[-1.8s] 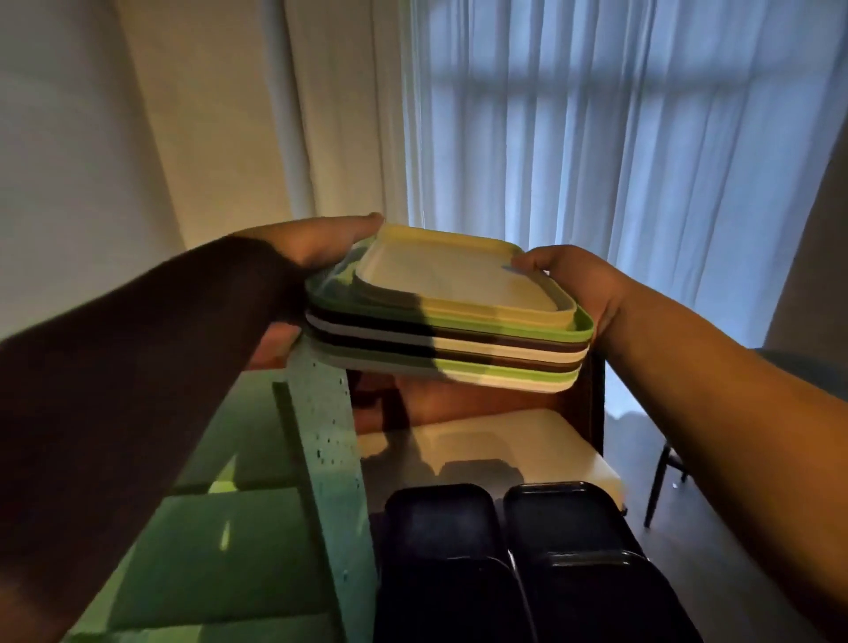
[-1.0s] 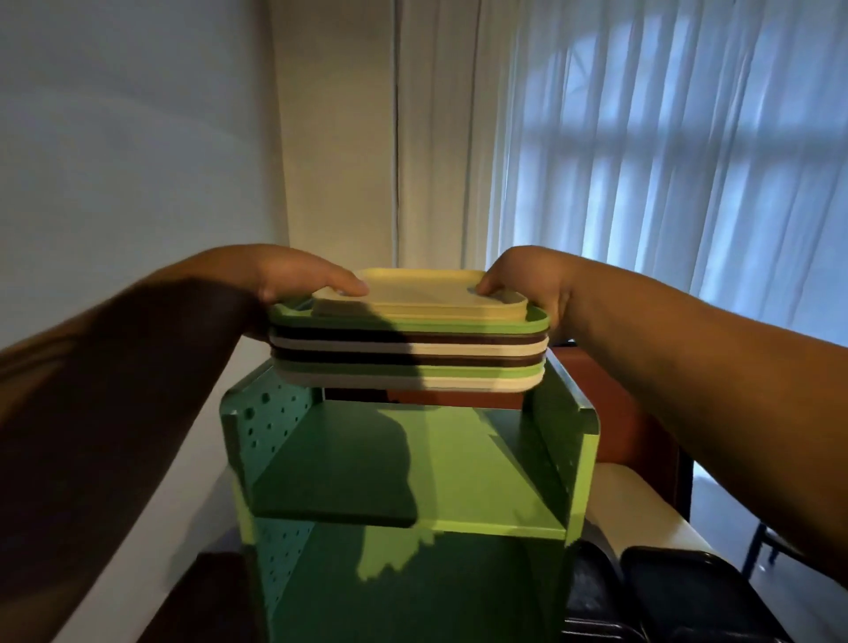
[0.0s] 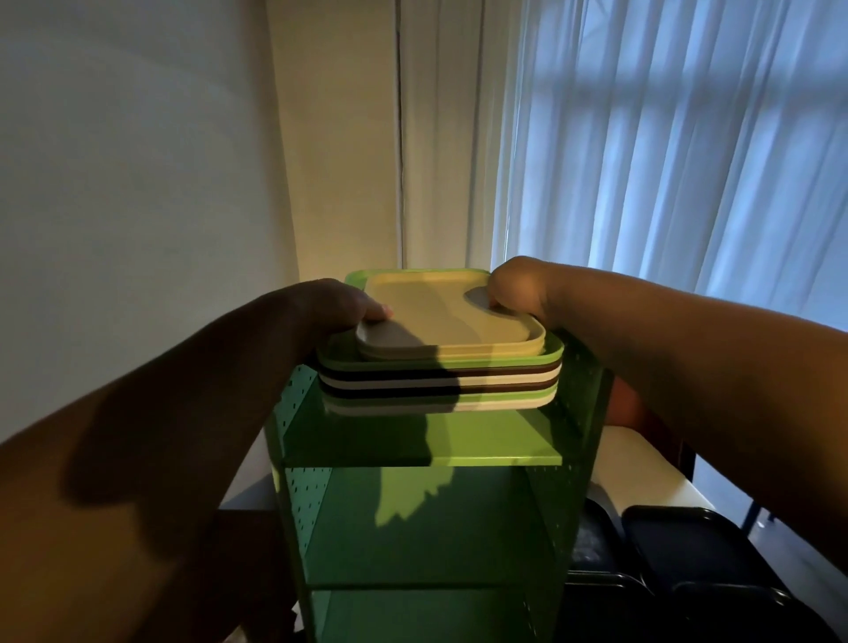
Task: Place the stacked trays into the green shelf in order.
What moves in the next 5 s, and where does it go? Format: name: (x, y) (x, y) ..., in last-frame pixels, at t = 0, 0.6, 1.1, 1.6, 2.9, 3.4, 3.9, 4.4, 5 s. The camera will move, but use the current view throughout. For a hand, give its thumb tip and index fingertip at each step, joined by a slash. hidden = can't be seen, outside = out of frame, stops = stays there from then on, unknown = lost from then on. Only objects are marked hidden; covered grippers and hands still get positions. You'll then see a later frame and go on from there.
stack of multicolored trays: (440, 339) (447, 379) (462, 389) (470, 383) hidden hidden hidden hidden hidden
black tray: (749, 617) (749, 617) (749, 617) (749, 617) outside outside (720, 608) (750, 616) outside
left hand: (396, 318)/(375, 335) (399, 361)/(368, 360) (413, 362)/(392, 360) (535, 288)/(525, 242) outside outside (704, 597)/(652, 568) (720, 571)/(676, 559) outside
right hand: (488, 294)/(493, 305) (494, 339)/(497, 345) (472, 344)/(479, 338) (540, 272)/(529, 270) outside outside (809, 623)/(789, 586) (821, 623)/(823, 634) outside

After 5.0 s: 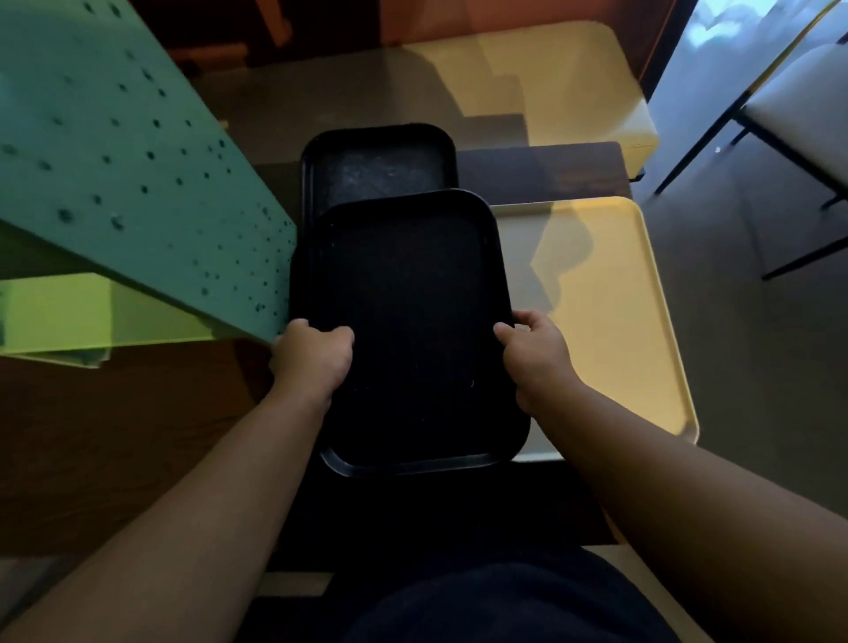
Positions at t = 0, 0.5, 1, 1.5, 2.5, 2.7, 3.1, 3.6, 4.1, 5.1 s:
black tray: (415, 334) (377, 343) (370, 349) (376, 255) (367, 229) (369, 230) (369, 223) (364, 230) (371, 235) hidden
left hand: (343, 335)/(318, 329) (321, 357)/(294, 340) (315, 384)/(299, 382) (353, 299)/(292, 277) (414, 345)/(409, 277) (382, 347)/(400, 284) (370, 332)/(386, 276) (350, 293)/(370, 274) (366, 230)/(374, 194) unknown
right hand: (502, 327)/(498, 318) (478, 348)/(466, 324) (457, 365)/(457, 335) (476, 271)/(455, 247) (458, 244)/(464, 221) (459, 243)/(462, 240) (451, 227)/(460, 241) (472, 204)/(470, 219) (417, 225)/(413, 181) unknown

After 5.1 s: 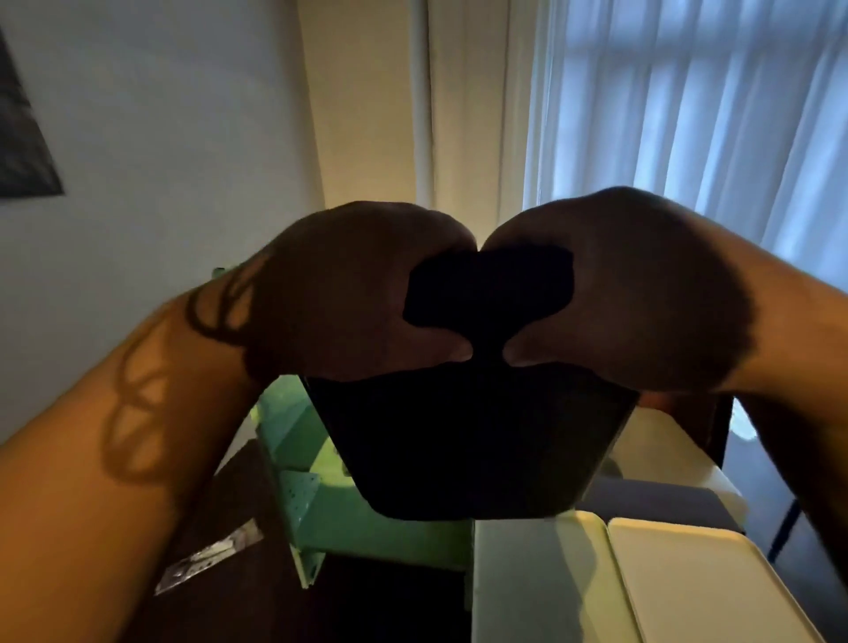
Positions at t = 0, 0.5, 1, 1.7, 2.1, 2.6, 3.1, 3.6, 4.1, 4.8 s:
black tray: (477, 404) (307, 352) (352, 398) (377, 410) (384, 390) stops
cream tray: (709, 586) (709, 586) (709, 586) (709, 586) (709, 586) (709, 586) (799, 596) (783, 528) (595, 547) (562, 560)
left hand: (483, 345)/(475, 269) (255, 307)/(281, 238) (313, 427)/(309, 374) (365, 489)/(366, 469) (472, 497)/(464, 482) outside/(658, 637) outside (670, 641)/(646, 635) outside outside
right hand: (492, 353)/(468, 283) (278, 318)/(252, 257) (331, 419)/(339, 378) (383, 488)/(390, 471) (502, 503)/(502, 479) outside outside outside outside outside

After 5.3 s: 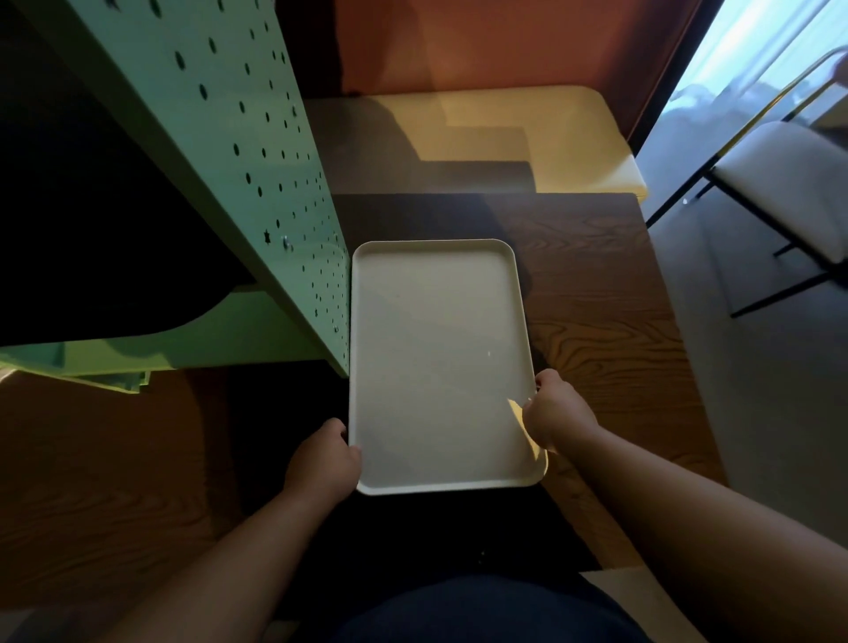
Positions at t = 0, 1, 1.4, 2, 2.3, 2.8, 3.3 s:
cream tray: (444, 366) (461, 347) (433, 478) outside hidden outside (49, 394)
left hand: (355, 442)/(351, 439) (384, 335)/(371, 337) (367, 435)/(277, 479) unknown
right hand: (529, 407)/(537, 381) (550, 363)/(550, 352) (527, 420)/(470, 379) unknown

